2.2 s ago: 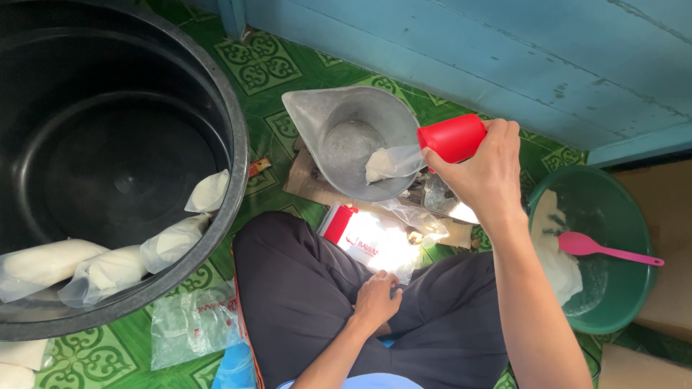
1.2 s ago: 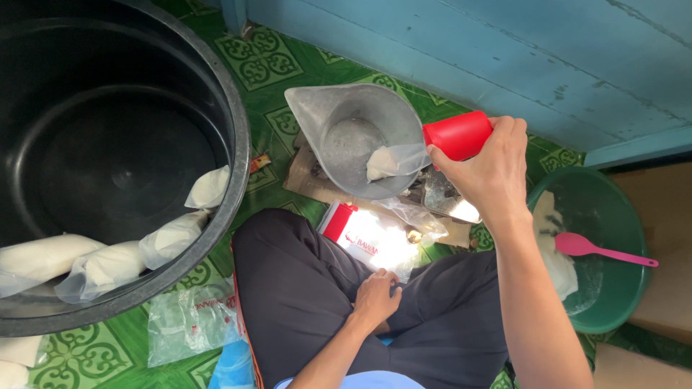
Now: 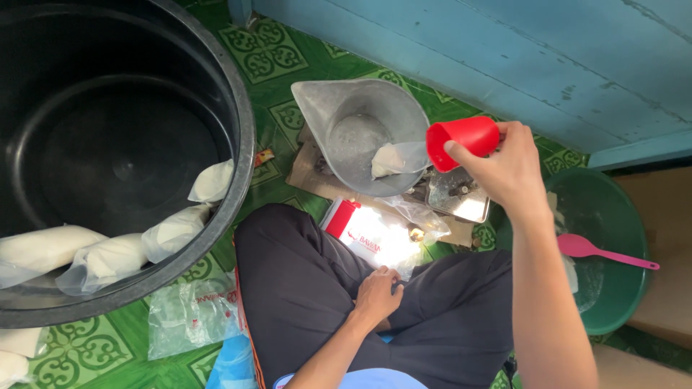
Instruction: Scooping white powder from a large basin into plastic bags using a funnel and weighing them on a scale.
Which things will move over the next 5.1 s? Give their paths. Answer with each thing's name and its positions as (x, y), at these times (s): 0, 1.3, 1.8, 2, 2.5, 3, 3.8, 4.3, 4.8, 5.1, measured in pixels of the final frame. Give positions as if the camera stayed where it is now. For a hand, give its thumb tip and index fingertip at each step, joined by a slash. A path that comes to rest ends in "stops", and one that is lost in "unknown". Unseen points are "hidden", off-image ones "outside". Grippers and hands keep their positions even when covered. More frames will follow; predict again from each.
red plastic cup: (463, 142) (605, 254) (570, 279) (539, 273) (554, 275) (546, 276) stops
clear plastic bag of white powder: (396, 160) (396, 160) (396, 160) (396, 160) (396, 160) (396, 160) (403, 160) (395, 157) (418, 158) (458, 195)
left hand: (401, 284)/(399, 280) (398, 286)/(398, 284) (388, 279)/(390, 281) (391, 278)/(392, 281) (393, 280)/(394, 280) (313, 235)/(303, 222) (299, 215)/(289, 206) (302, 212)/(291, 204) (305, 223)/(298, 212) (405, 254)/(377, 218)
right hand: (450, 146)/(488, 134) (629, 257)/(611, 259) (567, 274)/(591, 286) (539, 267)/(555, 281) (569, 269)/(583, 272) (543, 228)/(545, 217) (443, 165)/(437, 156) (430, 147)/(426, 147) (467, 150)/(471, 153) (525, 194)/(520, 206)

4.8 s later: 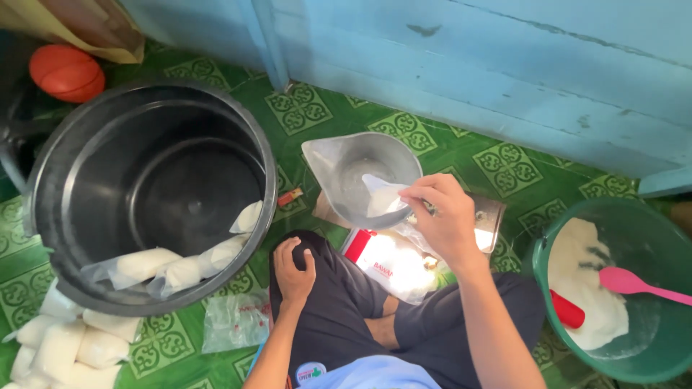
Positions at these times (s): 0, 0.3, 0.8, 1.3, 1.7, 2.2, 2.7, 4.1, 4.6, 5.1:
clear plastic bag of white powder: (385, 198) (404, 231) (415, 290) (432, 320) (432, 319) (430, 310) (415, 296) (390, 187) (395, 189) (403, 188)
left hand: (306, 250)/(300, 241) (365, 278)/(341, 247) (443, 319)/(425, 272) (431, 340)/(438, 296) (432, 360)/(428, 304) (433, 344)/(424, 307) (429, 314)/(414, 276) (399, 197)/(379, 173) (384, 193)/(387, 181) (399, 193)/(397, 181)
right hand: (403, 195)/(402, 198) (423, 232)/(416, 241) (447, 314)/(437, 313) (476, 362)/(463, 348) (503, 351)/(477, 337) (472, 359)/(469, 332) (432, 334)/(433, 326) (412, 183)/(404, 175) (408, 185)/(404, 177) (418, 186)/(414, 178)

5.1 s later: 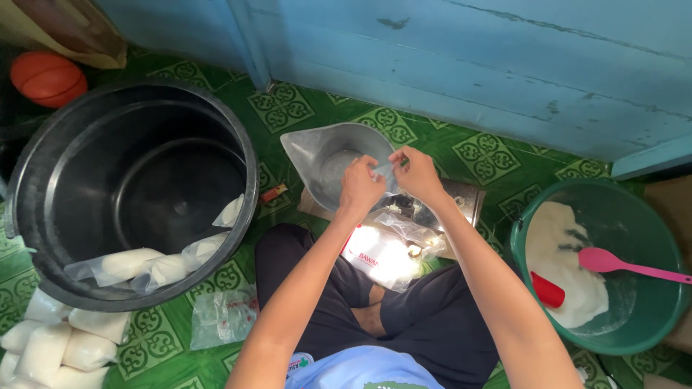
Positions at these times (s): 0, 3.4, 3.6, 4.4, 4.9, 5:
red plastic cup: (546, 291) (589, 270) (590, 268) (616, 258) (546, 198) (514, 187)
right hand: (395, 170)/(391, 163) (592, 274)/(591, 277) (589, 275)/(596, 272) (613, 264)/(623, 267) (546, 206)/(556, 199) (515, 195)/(528, 185)

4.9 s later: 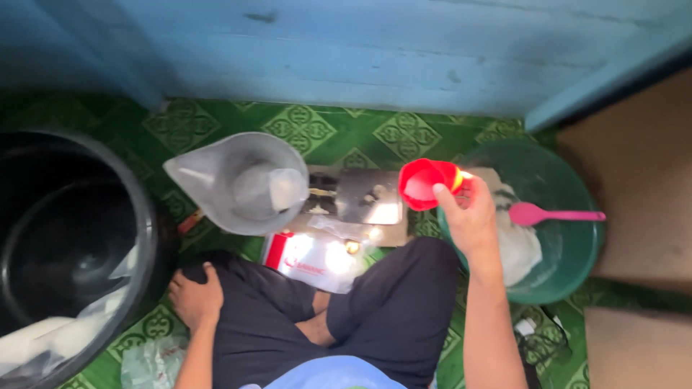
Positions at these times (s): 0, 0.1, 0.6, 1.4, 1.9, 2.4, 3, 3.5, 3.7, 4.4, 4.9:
red plastic cup: (430, 183) (399, 178) (311, 166) (291, 161) (292, 163) (290, 163) (292, 167) (283, 164) (278, 163) (283, 163) (285, 163)
left hand: (205, 265)/(178, 273) (203, 266)/(178, 271) (195, 263)/(178, 267) (191, 262)/(177, 265) stops
right hand: (439, 187)/(452, 176) (406, 183)/(422, 168) (299, 184)/(334, 153) (282, 186)/(307, 147) (284, 187)/(306, 148) (283, 188)/(304, 149) (284, 193)/(306, 152) (275, 189)/(297, 150) (270, 189)/(292, 148) (275, 190)/(295, 148) (278, 190)/(297, 148)

